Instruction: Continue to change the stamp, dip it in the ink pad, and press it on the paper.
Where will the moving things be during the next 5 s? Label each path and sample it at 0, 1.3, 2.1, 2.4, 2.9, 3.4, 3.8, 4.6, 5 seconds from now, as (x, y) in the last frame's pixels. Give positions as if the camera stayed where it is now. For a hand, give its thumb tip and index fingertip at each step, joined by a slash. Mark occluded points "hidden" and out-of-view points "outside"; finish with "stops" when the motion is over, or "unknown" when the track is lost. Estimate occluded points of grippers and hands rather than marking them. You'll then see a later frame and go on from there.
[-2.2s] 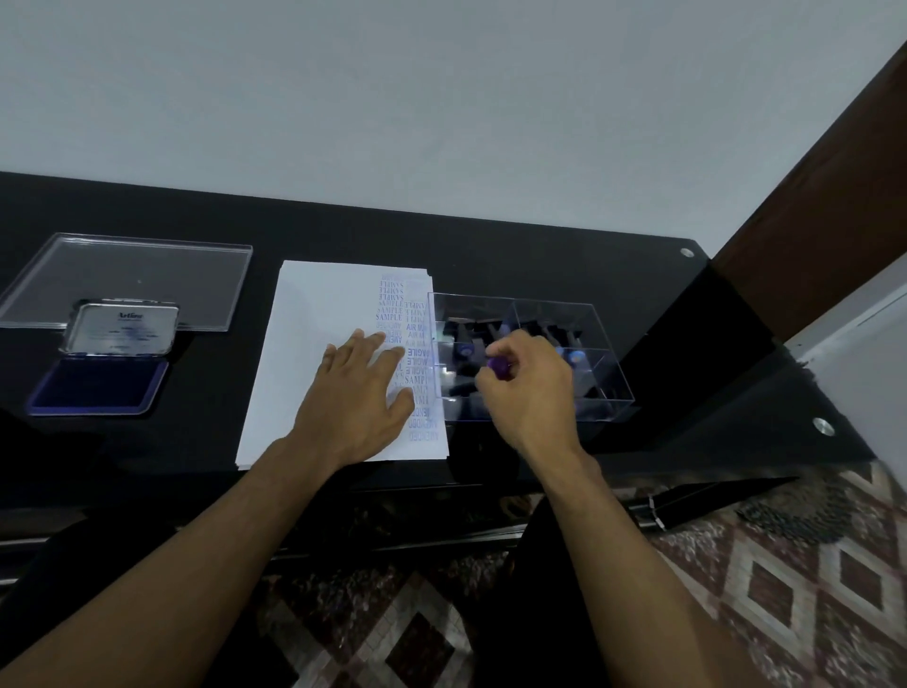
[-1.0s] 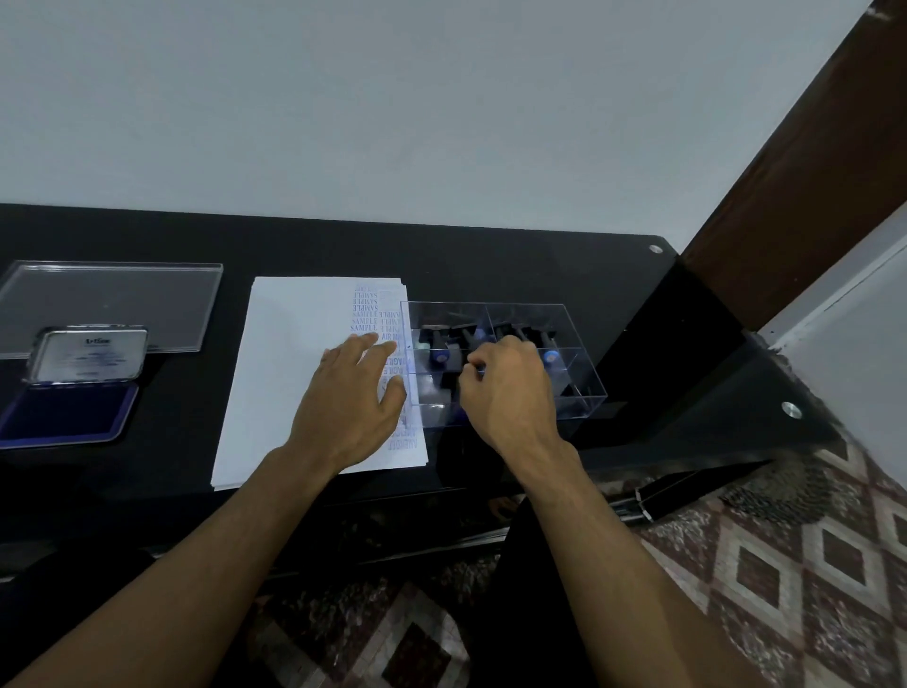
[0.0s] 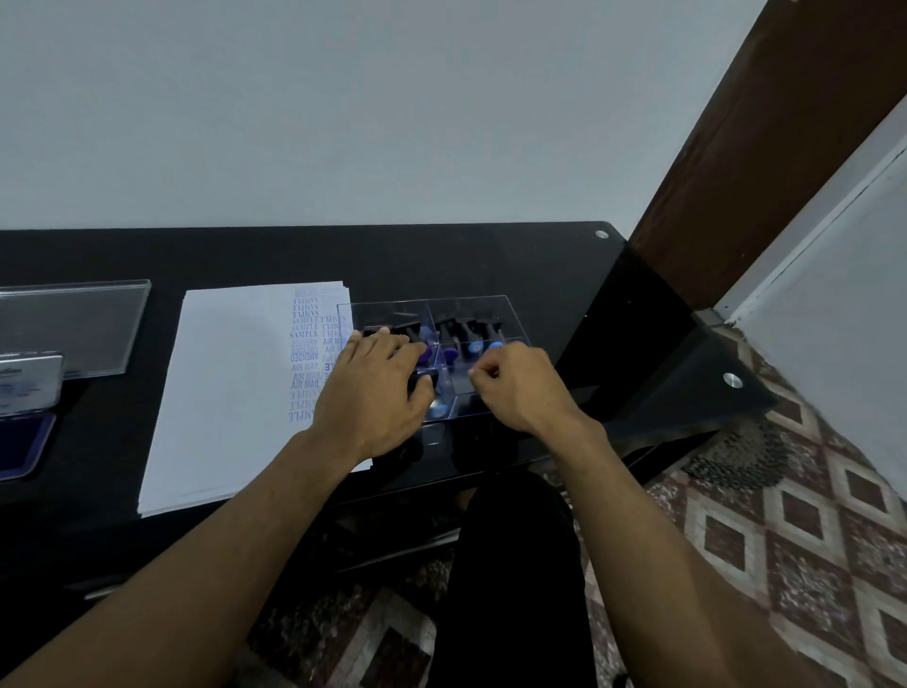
blue-topped black stamp: hidden (443, 336) (6, 412) outside outside outside stops
left hand: (423, 376)/(418, 351) (364, 363)/(357, 333) outside outside outside stops
right hand: (476, 368)/(480, 392) (440, 342)/(429, 320) (6, 418)/outside outside outside outside outside outside outside

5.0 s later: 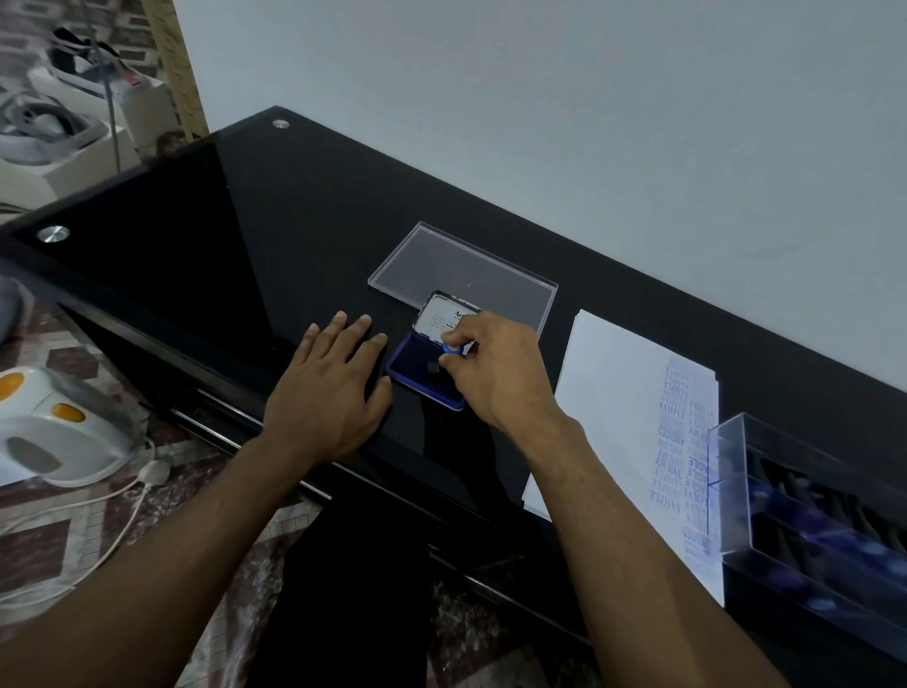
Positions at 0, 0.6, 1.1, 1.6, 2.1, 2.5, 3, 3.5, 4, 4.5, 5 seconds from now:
blue-topped black stamp: (446, 353) (446, 352) (480, 359) (660, 462) (717, 508) (705, 511) (694, 510) (687, 508) stops
left hand: (388, 375)/(377, 338) (389, 374)/(378, 335) (397, 370)/(384, 322) (593, 457)/(584, 399) (654, 487)/(643, 426) (638, 487)/(622, 433) stops
right hand: (447, 352)/(448, 343) (446, 350)/(446, 336) (483, 359)/(486, 331) (670, 457)/(669, 434) (726, 503)/(729, 480) (710, 503)/(712, 490) (697, 501)/(699, 493) (690, 497)/(692, 486) (691, 499)/(691, 488) (688, 499)/(689, 493) (685, 500)/(689, 497)

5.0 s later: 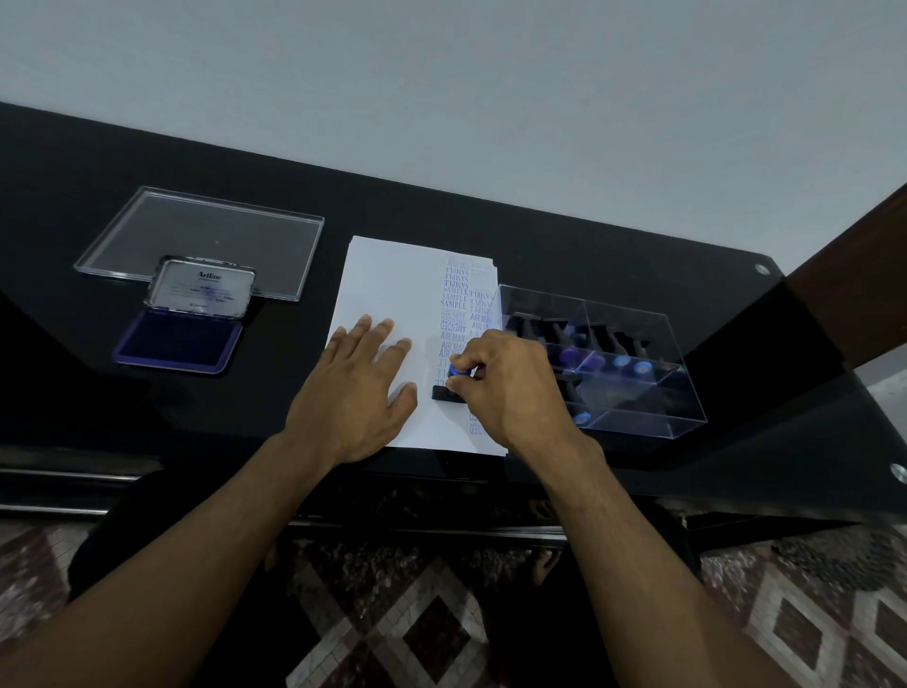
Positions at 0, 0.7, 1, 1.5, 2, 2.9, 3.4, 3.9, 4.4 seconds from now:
blue-topped black stamp: (452, 382) (456, 378) (491, 352) (499, 357) (499, 356) (310, 321) (139, 301) (150, 311) (153, 315)
left hand: (411, 381)/(402, 341) (411, 381)/(403, 339) (411, 381)/(403, 341) (409, 382)/(402, 341) (409, 383)/(401, 342) (228, 370)/(207, 315) (107, 366)/(77, 315) (102, 367)/(91, 330) (103, 366)/(93, 331)
right hand: (450, 375)/(453, 372) (459, 370)/(462, 362) (512, 339)/(517, 324) (523, 341)/(521, 332) (520, 342)/(521, 333) (326, 302)/(325, 284) (142, 296)/(139, 275) (152, 306)/(147, 288) (152, 312)/(152, 300)

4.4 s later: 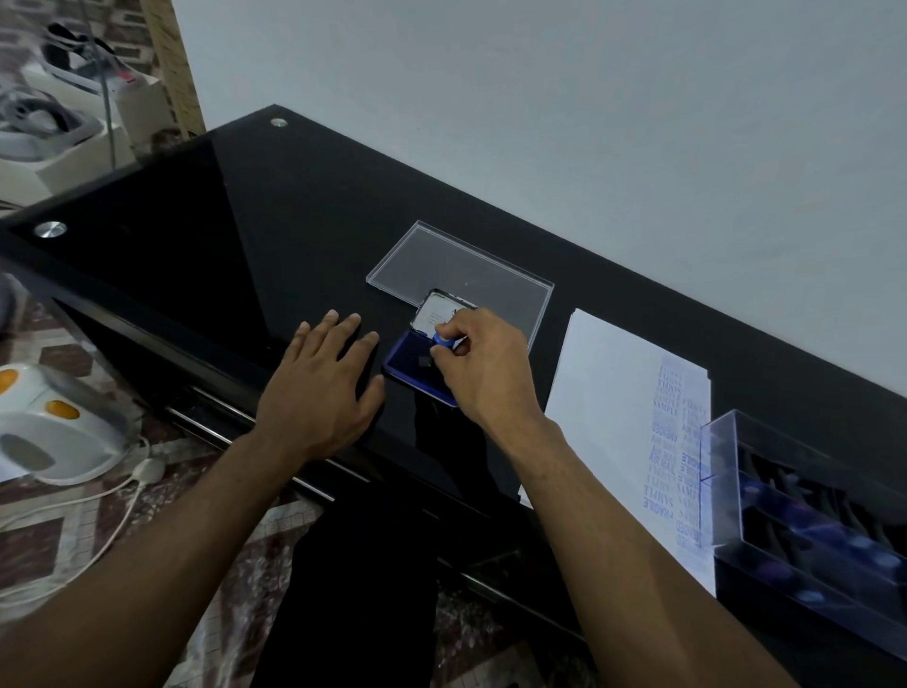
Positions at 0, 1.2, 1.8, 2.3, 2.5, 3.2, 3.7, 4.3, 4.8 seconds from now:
blue-topped black stamp: (437, 346) (435, 348) (443, 345) (575, 417) (641, 456) (705, 516) (693, 521) (686, 520) (685, 521)
left hand: (382, 374)/(370, 337) (381, 374)/(369, 337) (377, 367)/(368, 330) (506, 417)/(495, 367) (568, 451)/(556, 395) (635, 494)/(620, 436) (625, 494)/(610, 443) stops
right hand: (438, 344)/(439, 334) (439, 347)/(439, 333) (448, 342)/(448, 327) (580, 411)/(585, 395) (647, 449)/(653, 435) (712, 507)/(718, 491) (699, 512)/(705, 498) (689, 511)/(695, 499) (688, 511)/(690, 498)

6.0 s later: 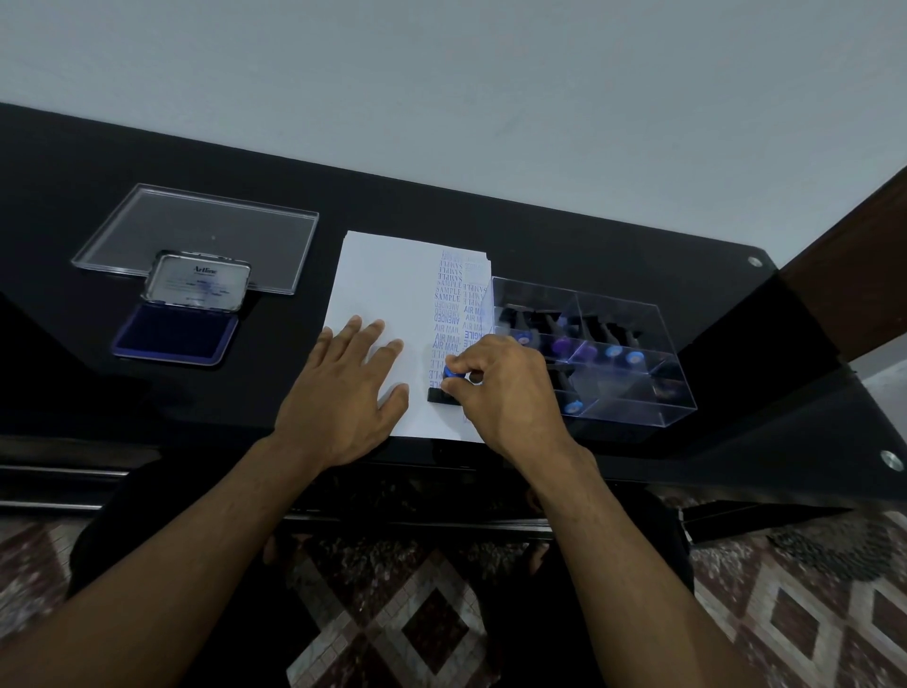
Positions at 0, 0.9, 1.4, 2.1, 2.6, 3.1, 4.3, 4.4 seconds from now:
blue-topped black stamp: (448, 384) (461, 363) (479, 359) (477, 358) (369, 343) (192, 312) (138, 303) (138, 305)
left hand: (402, 384)/(393, 345) (401, 384)/(393, 343) (401, 384)/(394, 344) (402, 383)/(394, 342) (316, 360)/(300, 306) (127, 361)/(105, 317) (112, 351)/(92, 317) (111, 350)/(90, 315)
right hand: (444, 376)/(446, 366) (469, 354)/(472, 342) (495, 344)/(503, 333) (492, 346)/(499, 333) (380, 335)/(386, 317) (194, 312)/(191, 293) (138, 291)/(134, 276) (137, 294)/(137, 278)

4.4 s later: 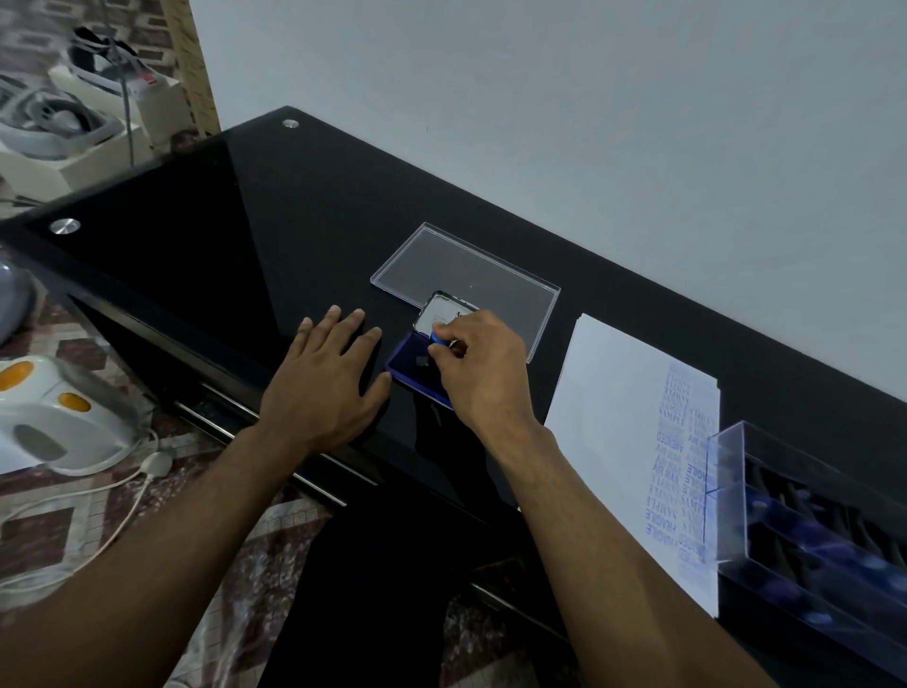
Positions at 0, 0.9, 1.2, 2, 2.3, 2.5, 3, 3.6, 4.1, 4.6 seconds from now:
blue-topped black stamp: (432, 346) (431, 349) (432, 349) (432, 349) (432, 348) (440, 349) (568, 434) (722, 548) (709, 556) (707, 556)
left hand: (391, 371)/(373, 329) (387, 370)/(373, 329) (388, 370)/(373, 329) (388, 369)/(374, 329) (387, 370)/(373, 328) (387, 372)/(372, 326) (497, 425)/(485, 368) (645, 517)/(630, 448) (639, 515)/(621, 451) (639, 514)/(620, 451)
right hand: (438, 339)/(438, 323) (434, 344)/(434, 331) (433, 345)/(433, 332) (437, 343)/(437, 327) (435, 343)/(437, 327) (444, 346)/(446, 328) (571, 433)/(577, 409) (732, 546)/(738, 524) (717, 555)/(723, 534) (713, 554)/(721, 532)

